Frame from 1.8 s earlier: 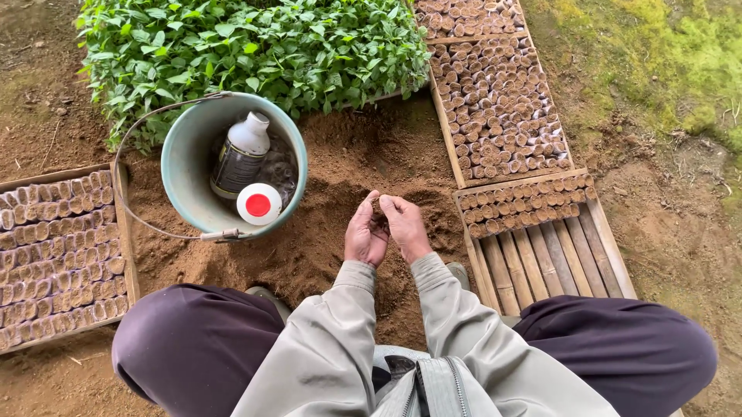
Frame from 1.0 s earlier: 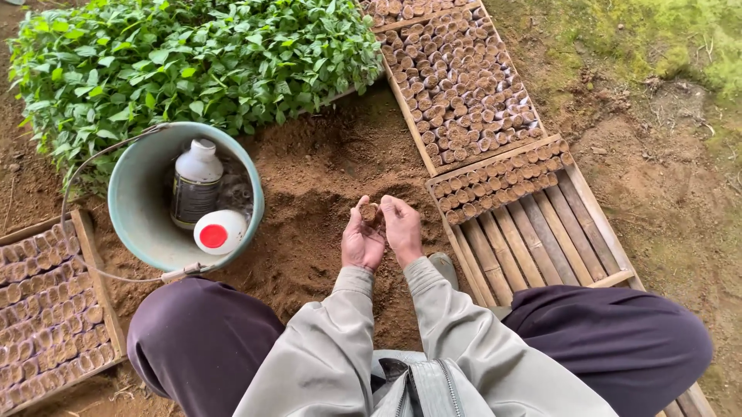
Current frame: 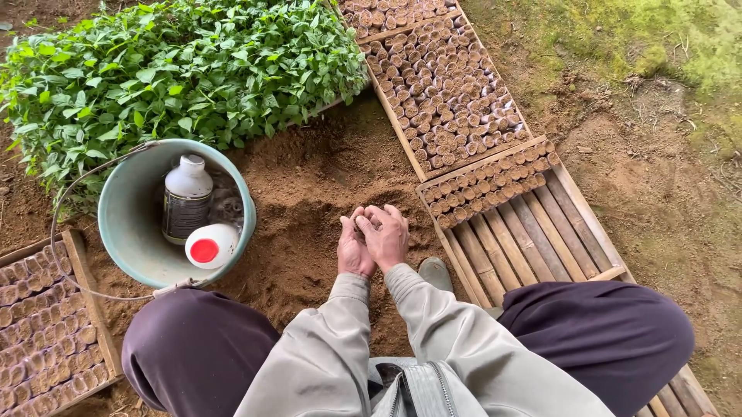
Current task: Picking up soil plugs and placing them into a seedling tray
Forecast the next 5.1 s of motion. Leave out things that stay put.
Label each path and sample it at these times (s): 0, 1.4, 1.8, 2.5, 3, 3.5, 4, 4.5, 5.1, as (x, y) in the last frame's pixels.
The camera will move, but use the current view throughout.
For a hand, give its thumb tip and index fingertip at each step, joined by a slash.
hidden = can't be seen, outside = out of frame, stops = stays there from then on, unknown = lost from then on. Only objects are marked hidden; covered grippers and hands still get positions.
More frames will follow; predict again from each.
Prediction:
soil plug in plastic sleeve: (365, 222) (529, 205) (549, 188) (538, 189) (539, 189) (536, 186) hidden hidden hidden
left hand: (354, 223)/(365, 223) (425, 266)/(410, 263) (431, 265)/(423, 268) (432, 265)/(425, 267) (432, 264)/(426, 266) (431, 266)/(422, 267) (421, 251)/(417, 255) (325, 243)/(330, 248) (289, 268)/(291, 270)
right hand: (357, 219)/(367, 210) (537, 202)/(537, 202) (551, 186)/(553, 183) (538, 186)/(540, 183) (543, 184)/(543, 186) (545, 185)/(547, 184) (498, 201)/(500, 200) (350, 239)/(346, 236) (263, 214)/(267, 220)

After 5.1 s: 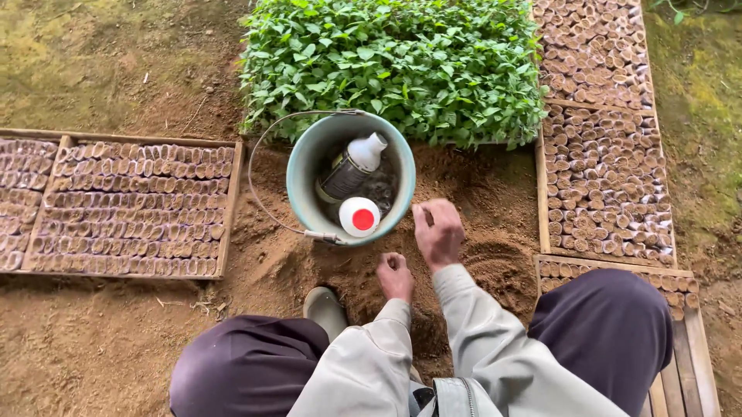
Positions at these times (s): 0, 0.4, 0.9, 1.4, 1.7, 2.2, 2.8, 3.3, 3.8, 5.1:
small clear plastic seedling bag: hidden hidden (380, 188) (439, 233) (450, 239) (452, 244) (450, 250) (449, 251) (447, 252) (439, 247)
left hand: (399, 256)/(400, 259) (394, 254)/(394, 253) (406, 244)/(413, 247) (429, 230)/(432, 238) (442, 238)/(443, 243) (444, 245)/(445, 248) (443, 246)/(437, 243) (440, 247)/(428, 238) (437, 249)/(429, 238) (431, 253)/(431, 253)
right hand: (420, 204)/(419, 210) (379, 186)/(382, 193) (387, 190)/(389, 199) (444, 241)/(441, 248) (466, 241)/(459, 247) (461, 242)/(460, 243) (452, 252)/(455, 241) (465, 251)/(459, 249) (459, 257)/(459, 252) (441, 256)/(443, 253)

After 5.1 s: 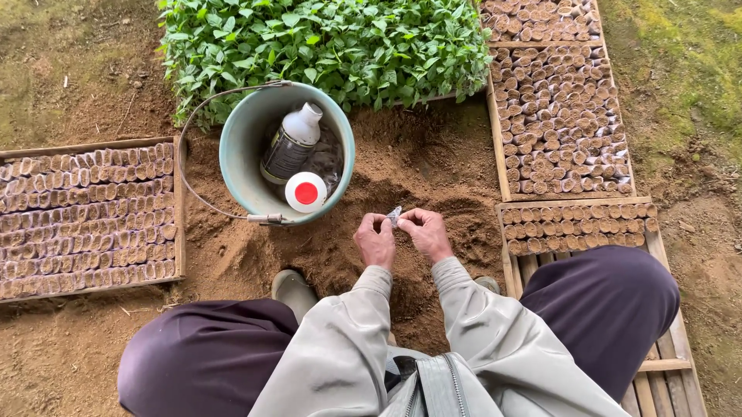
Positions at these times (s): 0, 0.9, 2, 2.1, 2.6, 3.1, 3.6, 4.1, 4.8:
small clear plastic seedling bag: (394, 215) (365, 218) (383, 220) (383, 220) (384, 219) (388, 222) (386, 230) (373, 229) (371, 230)
left hand: (388, 223)/(388, 223) (358, 224)/(360, 224) (379, 229)/(381, 227) (380, 228)/(382, 227) (382, 229)/(385, 226) (385, 231)/(385, 228) (369, 229)/(384, 236) (364, 221)/(372, 217) (361, 224)/(368, 215)
right hand: (396, 224)/(398, 220) (375, 238)/(369, 219) (397, 218)/(392, 215) (397, 218)/(392, 215) (399, 217)/(392, 213) (406, 229)/(395, 219) (395, 231)/(392, 231) (403, 226)/(398, 221) (394, 227)/(394, 227)

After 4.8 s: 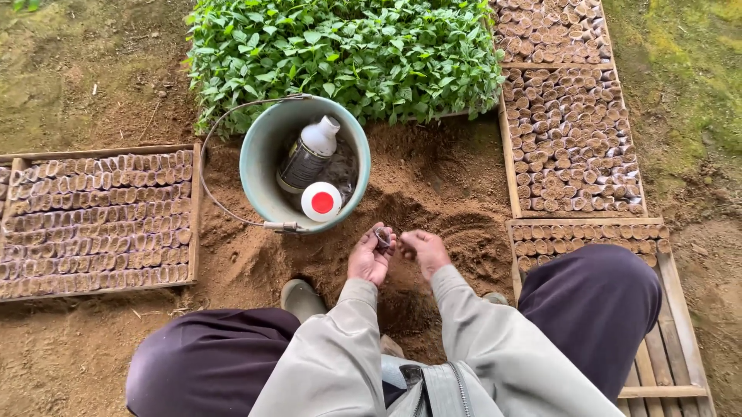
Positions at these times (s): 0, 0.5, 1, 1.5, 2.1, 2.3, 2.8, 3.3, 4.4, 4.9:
right hand: (404, 236)/(404, 237) (388, 234)/(396, 231) (400, 224)/(398, 222) (400, 229)/(394, 226) (404, 231)/(392, 229) (404, 238)/(393, 228) (408, 223)/(403, 222) (396, 271)/(397, 269) (401, 223)/(396, 223) (402, 224)/(395, 224)

